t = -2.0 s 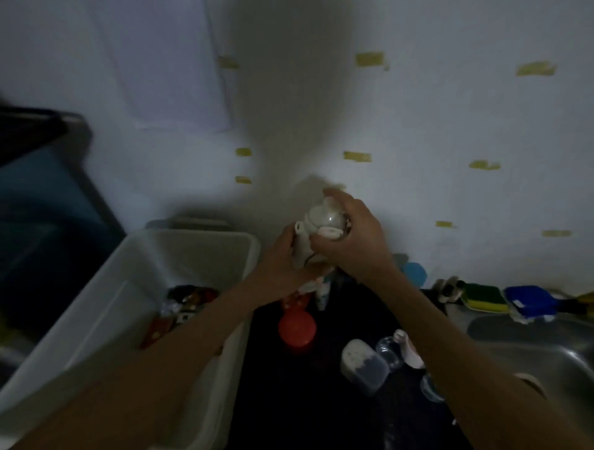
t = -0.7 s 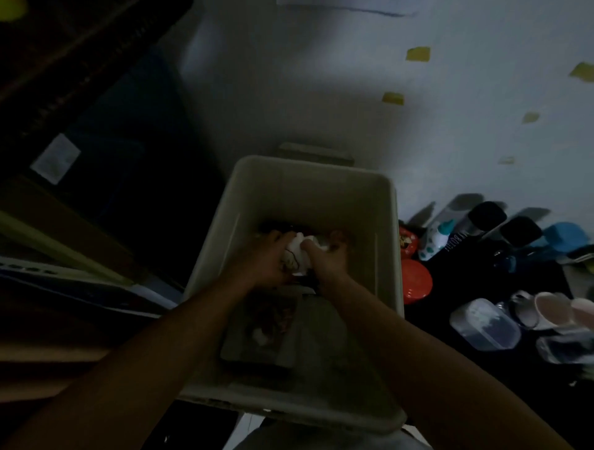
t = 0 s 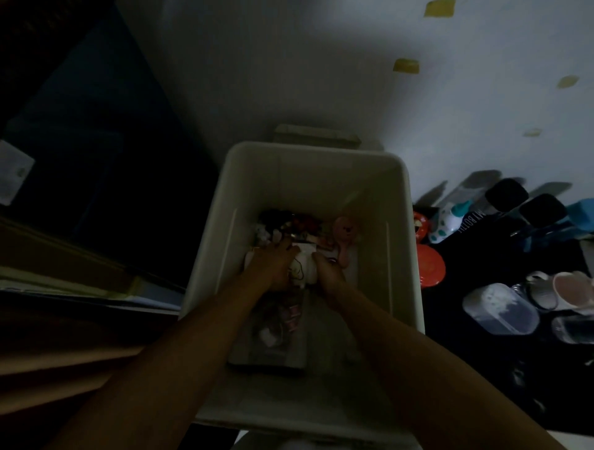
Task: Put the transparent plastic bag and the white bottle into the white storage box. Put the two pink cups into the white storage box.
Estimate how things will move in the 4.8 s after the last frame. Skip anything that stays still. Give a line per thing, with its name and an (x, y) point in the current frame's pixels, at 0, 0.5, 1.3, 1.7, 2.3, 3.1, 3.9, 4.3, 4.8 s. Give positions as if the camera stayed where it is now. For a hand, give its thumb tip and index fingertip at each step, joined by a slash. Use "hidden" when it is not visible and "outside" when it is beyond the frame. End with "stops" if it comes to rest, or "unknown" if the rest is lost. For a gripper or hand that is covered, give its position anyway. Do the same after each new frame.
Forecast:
pink cup: (566, 291) (566, 291) (566, 291) (566, 291) (566, 291) (588, 294) outside outside outside
left hand: (301, 288)/(298, 248) (291, 283)/(295, 245) (352, 265)/(343, 222) (453, 255)/(452, 211) outside (588, 309)/outside outside outside outside
right hand: (308, 251)/(312, 260) (316, 261)/(318, 264) (359, 261)/(356, 244) (495, 255)/(490, 234) outside outside outside outside outside

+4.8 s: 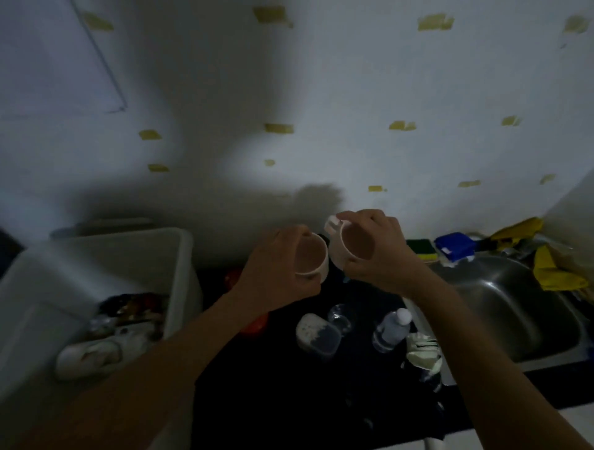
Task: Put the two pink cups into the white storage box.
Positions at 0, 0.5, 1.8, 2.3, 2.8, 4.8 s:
pink cup: (310, 257) (161, 276) (137, 426) hidden hidden (139, 439)
pink cup: (350, 243) (206, 250) (129, 360) (139, 376) (148, 389) (134, 388)
left hand: (317, 280)/(310, 236) (175, 302)/(157, 252) (119, 446)/(150, 403) unknown
right hand: (347, 267)/(340, 218) (203, 278)/(183, 224) (110, 376)/(117, 336) unknown

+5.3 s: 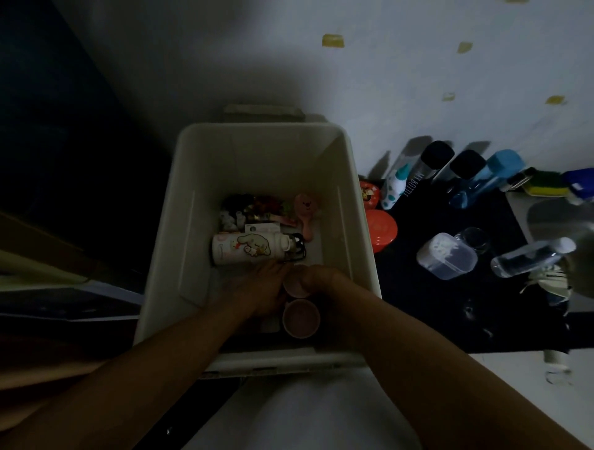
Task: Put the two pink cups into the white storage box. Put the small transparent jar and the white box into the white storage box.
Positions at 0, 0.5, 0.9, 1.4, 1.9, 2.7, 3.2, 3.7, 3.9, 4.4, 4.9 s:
pink cup: (298, 279) (302, 281) (308, 283) stops
small transparent jar: (473, 241) (473, 241) (473, 241) (473, 241) (473, 241) (479, 240) (483, 240) (474, 238) (488, 232) (493, 182) (361, 190)
left hand: (293, 294)/(295, 269) (295, 305)/(297, 264) (296, 307)/(303, 264) (293, 290)/(301, 266) (309, 248)/(310, 227) (473, 236)/(476, 208) (484, 264)/(473, 239) (469, 270)/(463, 246) (470, 262)/(467, 240) (427, 218)/(424, 200) (314, 227)/(307, 209)

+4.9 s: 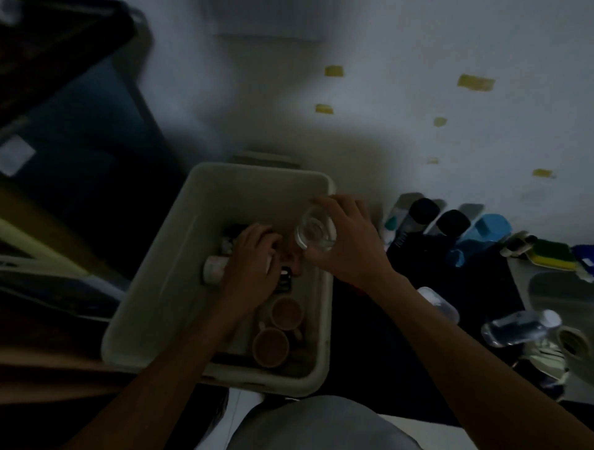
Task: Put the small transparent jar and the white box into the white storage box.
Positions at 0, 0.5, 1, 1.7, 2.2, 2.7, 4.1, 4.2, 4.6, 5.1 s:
pink cup: (287, 313) (287, 313) (287, 313) (287, 313) (287, 313) (287, 313) (268, 308) stops
small transparent jar: (316, 230) (276, 258) (284, 274) hidden hidden hidden (290, 286) stops
left hand: (276, 257)/(277, 242) (252, 295)/(258, 269) (259, 311)/(263, 301) (261, 315)/(264, 304) (259, 323)/(265, 314) (259, 324)/(266, 313) (254, 314)/(257, 311) (255, 314)/(260, 309) (254, 322)/(256, 315) (257, 325)/(258, 317)
right hand: (306, 249)/(316, 201) (273, 272)/(271, 233) (286, 280)/(280, 236) (285, 282)/(288, 259) stops

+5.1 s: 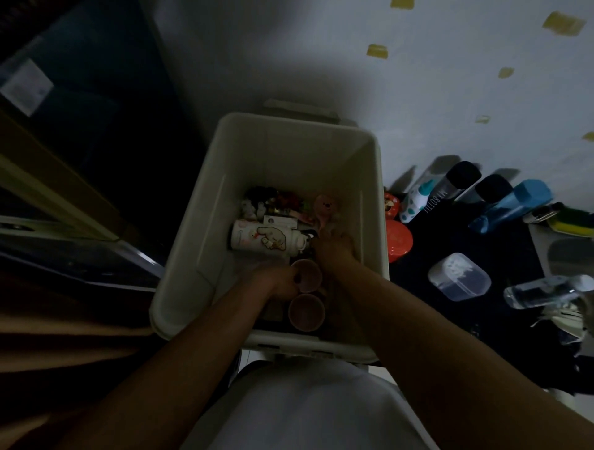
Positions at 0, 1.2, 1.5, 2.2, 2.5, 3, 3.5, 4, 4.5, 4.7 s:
translucent white box of cotton swabs: (459, 276) (459, 276) (459, 276) (459, 276) (460, 274) (450, 273) (475, 244) (462, 199) (349, 183) (320, 181)
left hand: (299, 291)/(296, 283) (314, 270)/(317, 263) (328, 254)/(339, 240) (465, 257)/(471, 235) (468, 275)/(476, 257) (462, 284)/(463, 268) (487, 253)/(488, 242) (486, 180)/(466, 174) (342, 175)/(338, 166) (311, 170)/(302, 166)
right hand: (317, 253)/(316, 237) (312, 264)/(312, 229) (356, 244)/(351, 210) (456, 267)/(456, 244) (464, 285)/(470, 258) (459, 286)/(461, 257) (490, 255)/(505, 227) (480, 218)/(498, 175) (356, 203)/(363, 165) (330, 197)/(346, 152)

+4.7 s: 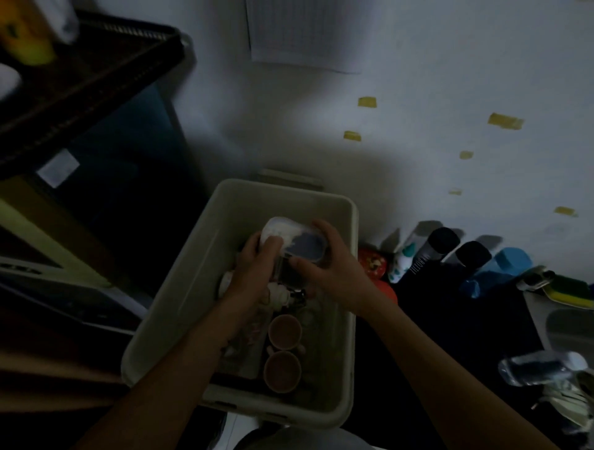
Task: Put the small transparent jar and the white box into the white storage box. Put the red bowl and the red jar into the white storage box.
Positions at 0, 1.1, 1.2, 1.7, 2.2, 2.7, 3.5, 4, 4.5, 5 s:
translucent white box of cotton swabs: (293, 243) (259, 246) (257, 249) (254, 260) stops
round red-lidded jar: (386, 293) (386, 293) (386, 293) (386, 293) (386, 293) (386, 293) (386, 293) (380, 294) (371, 295) (385, 333)
left hand: (278, 234)/(276, 229) (246, 251)/(242, 239) (247, 256)/(240, 242) (251, 271)/(236, 254) (252, 275)/(246, 262) (274, 272)/(275, 250) (407, 275)/(408, 255) (401, 315)/(399, 293) (394, 350)/(390, 333) (393, 347)/(383, 334)
right hand: (291, 260)/(312, 220) (256, 236)/(268, 237) (257, 241)/(268, 236) (262, 259)/(273, 244) (266, 268)/(270, 257) (283, 260)/(282, 241) (413, 266)/(409, 250) (384, 304)/(377, 292) (373, 321)/(380, 286) (389, 355)/(395, 323)

